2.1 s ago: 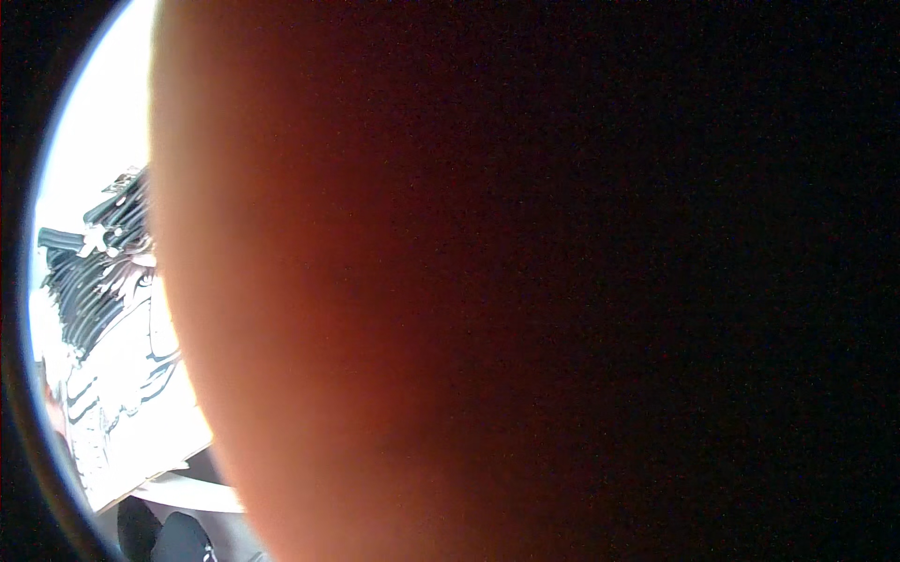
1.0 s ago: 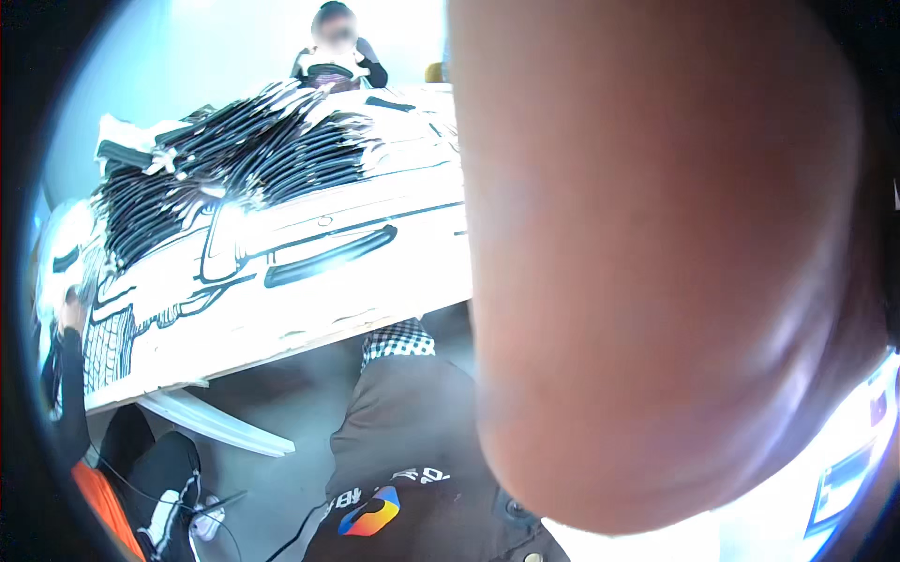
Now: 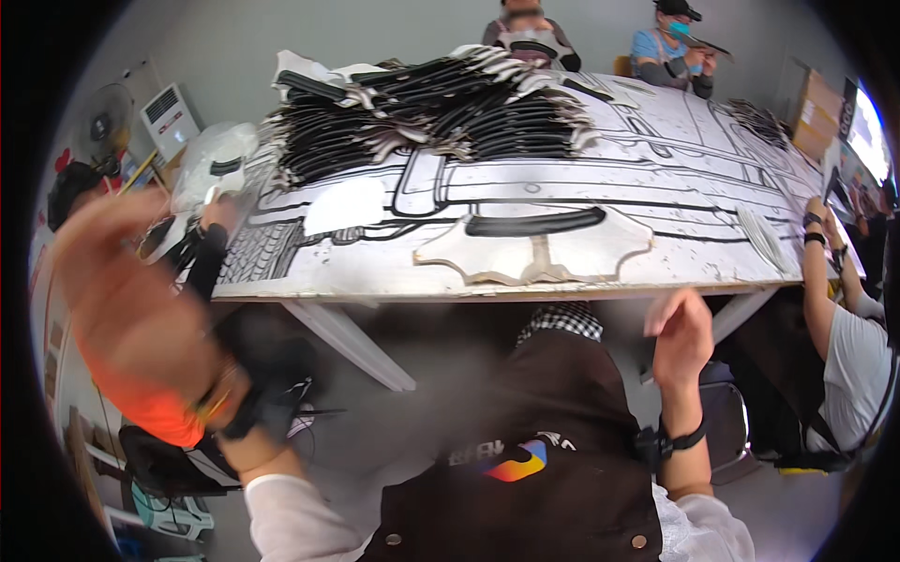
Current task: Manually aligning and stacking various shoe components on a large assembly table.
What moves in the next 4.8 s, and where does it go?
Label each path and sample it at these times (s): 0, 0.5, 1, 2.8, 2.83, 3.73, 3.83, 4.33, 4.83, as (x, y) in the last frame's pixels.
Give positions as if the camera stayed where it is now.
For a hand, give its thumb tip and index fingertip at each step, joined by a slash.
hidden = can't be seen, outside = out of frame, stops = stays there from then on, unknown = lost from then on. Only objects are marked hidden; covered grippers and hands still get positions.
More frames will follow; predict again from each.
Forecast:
white semicircular reinforcement piece: (346, 204) (346, 204) (509, 138) (701, 174) (700, 174) (702, 176) (701, 178) (699, 182) (698, 186)
left hand: (254, 168)/(246, 160) (419, 195)/(382, 178) (450, 176)/(418, 160) (624, 202)/(610, 198) (622, 204)/(609, 200) (627, 204)/(612, 198) (627, 205)/(613, 200) stops
right hand: (700, 301)/(673, 318) (687, 315)/(673, 333) (700, 306)/(690, 322) (682, 210)/(685, 216) (681, 211)/(685, 216) (680, 208)/(684, 219) (680, 210)/(684, 221) stops

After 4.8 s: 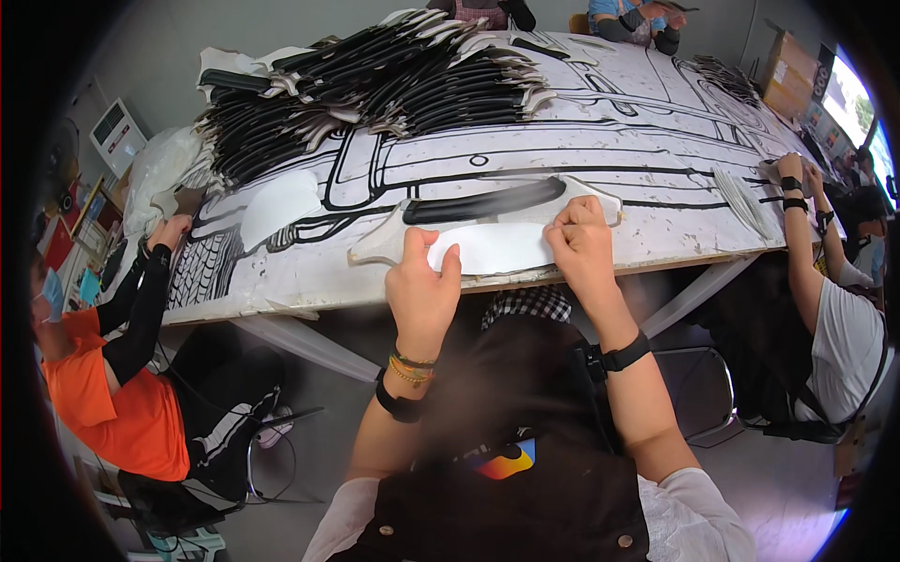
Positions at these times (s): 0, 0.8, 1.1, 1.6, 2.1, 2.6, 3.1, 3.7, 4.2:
left hand: (455, 246)/(434, 239) (453, 250)/(434, 242) (455, 250)/(435, 242) (456, 251)/(436, 242) (456, 250)/(436, 241) (455, 250)/(435, 239) (466, 252)/(448, 243) (451, 237)/(436, 243) (383, 273)/(384, 279)
right hand: (551, 231)/(558, 242) (553, 229)/(560, 238) (554, 231)/(562, 240) (548, 233)/(562, 242) (543, 226)/(561, 233) (575, 181)/(588, 204) (518, 192)/(495, 216) (452, 225)/(450, 228) (430, 238)/(450, 237)

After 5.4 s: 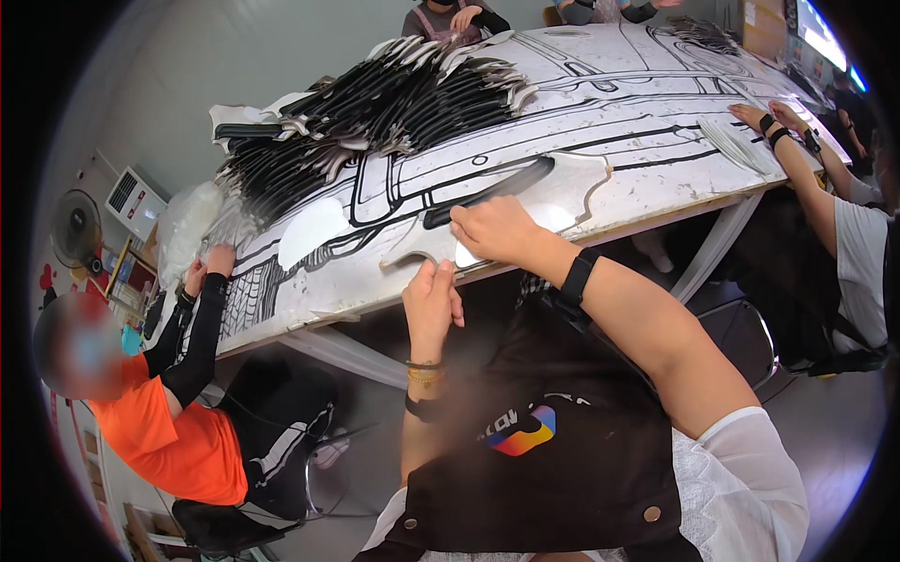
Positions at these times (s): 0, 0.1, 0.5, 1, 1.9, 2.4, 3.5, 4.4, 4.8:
beige shoe upper with black padded collar: (499, 211) (499, 211) (499, 211) (499, 211) (499, 211) (496, 215) (505, 350) (510, 349) (479, 226)
left hand: (446, 260)/(450, 284) (447, 261)/(450, 285) (448, 261)/(449, 287) (442, 259)/(443, 287) (488, 275)/(484, 244) (456, 287)/(454, 261) (427, 333)/(429, 329) (478, 360)/(438, 361) (446, 328)/(430, 316)
right hand: (456, 230)/(470, 227) (457, 228)/(470, 225) (460, 227)/(471, 224) (461, 229)/(456, 214) (521, 261)/(508, 226) (528, 268)/(514, 238) (552, 338)/(561, 321) (514, 321)/(516, 275) (471, 323)/(457, 261)

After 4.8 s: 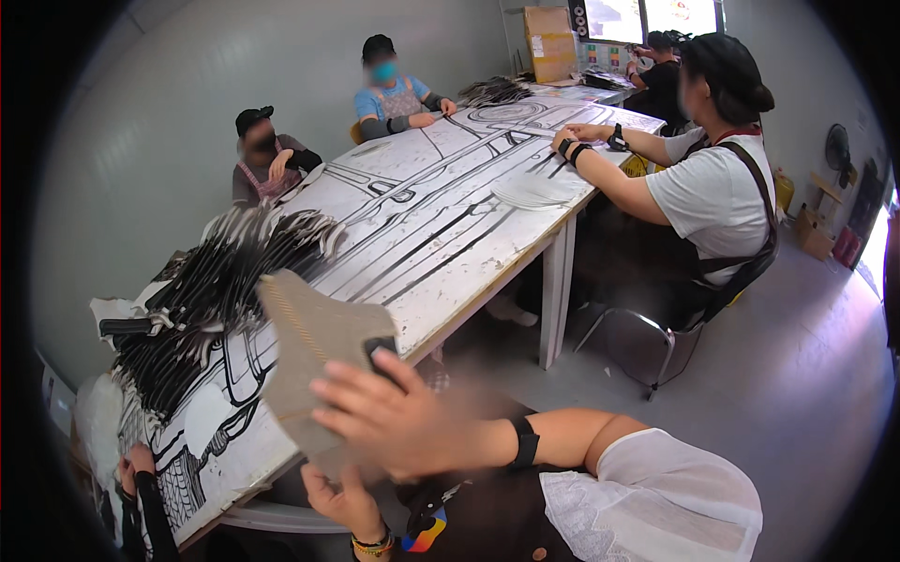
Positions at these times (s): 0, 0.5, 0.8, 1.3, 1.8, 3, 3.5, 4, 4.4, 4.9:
beige shoe upper with black padded collar: (335, 368) (332, 400) (343, 441) (379, 431) (332, 402) (353, 427) (385, 455) (407, 463) stops
left hand: (349, 461)/(333, 457) (407, 499)/(394, 471) (418, 503)/(416, 477) (427, 473)/(421, 473) (426, 464)/(422, 464) (447, 479)/(433, 457) (458, 501)/(453, 473) (400, 482)/(391, 471) (386, 470)/(385, 446) (381, 462)/(380, 454)
right hand: (361, 450)/(325, 406) (364, 488)/(321, 430) (378, 494)/(338, 460) (386, 439)/(369, 418) (386, 451)/(341, 399) (410, 493)/(362, 465) (421, 484)/(389, 459) (430, 456)/(414, 440) (423, 464)/(400, 447) (421, 468)/(392, 447)

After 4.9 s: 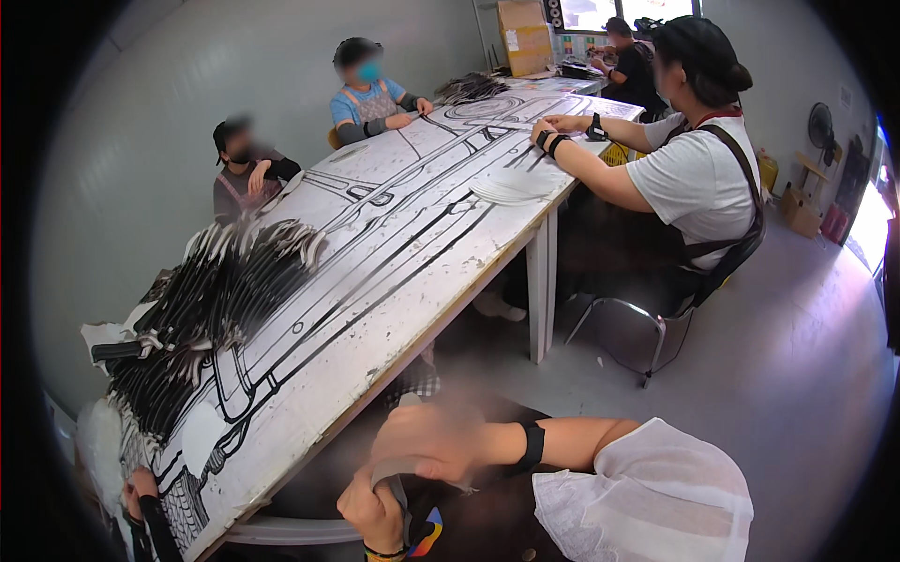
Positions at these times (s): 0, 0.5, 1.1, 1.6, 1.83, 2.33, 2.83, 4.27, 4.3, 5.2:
beige shoe upper with black padded collar: (405, 468) (416, 469) (429, 477) (432, 480) (431, 481) (405, 465) (413, 460) (430, 461) (430, 460) (411, 470)
left hand: (376, 471)/(373, 463) (404, 472)/(397, 468) (419, 472)/(412, 484) (424, 475)/(418, 484) (422, 474)/(416, 483) (364, 470)/(365, 469) (396, 465)/(392, 464) (418, 476)/(412, 482) (419, 476)/(412, 484) (382, 486)/(379, 468)
right hand: (414, 476)/(384, 456) (420, 465)/(407, 453) (419, 460)/(419, 450) (419, 465)/(418, 455) (419, 465)/(419, 454) (399, 475)/(369, 444) (418, 458)/(400, 435) (439, 445)/(420, 424) (440, 445)/(420, 424) (417, 497)/(384, 468)

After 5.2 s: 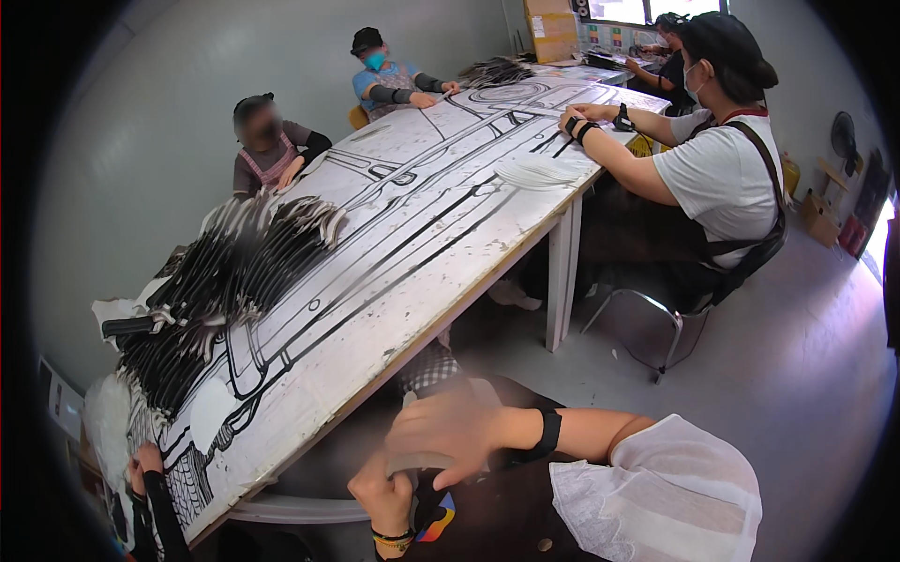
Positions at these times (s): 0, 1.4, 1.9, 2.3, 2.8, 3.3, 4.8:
beige shoe upper with black padded collar: (425, 452) (430, 441) (382, 438) (345, 401) (425, 426) (418, 443) (419, 456)
left hand: (394, 467)/(392, 449) (380, 460)/(382, 432) (374, 476)/(334, 478) (348, 486)/(320, 438) (407, 476)/(394, 462) (404, 483)/(393, 470) (414, 499)/(414, 494)
right hand: (430, 480)/(399, 450) (417, 402)/(408, 386) (445, 429)/(419, 427) (440, 453)/(407, 426) (449, 457)/(421, 425) (450, 481)/(438, 456) (460, 475)/(470, 455)

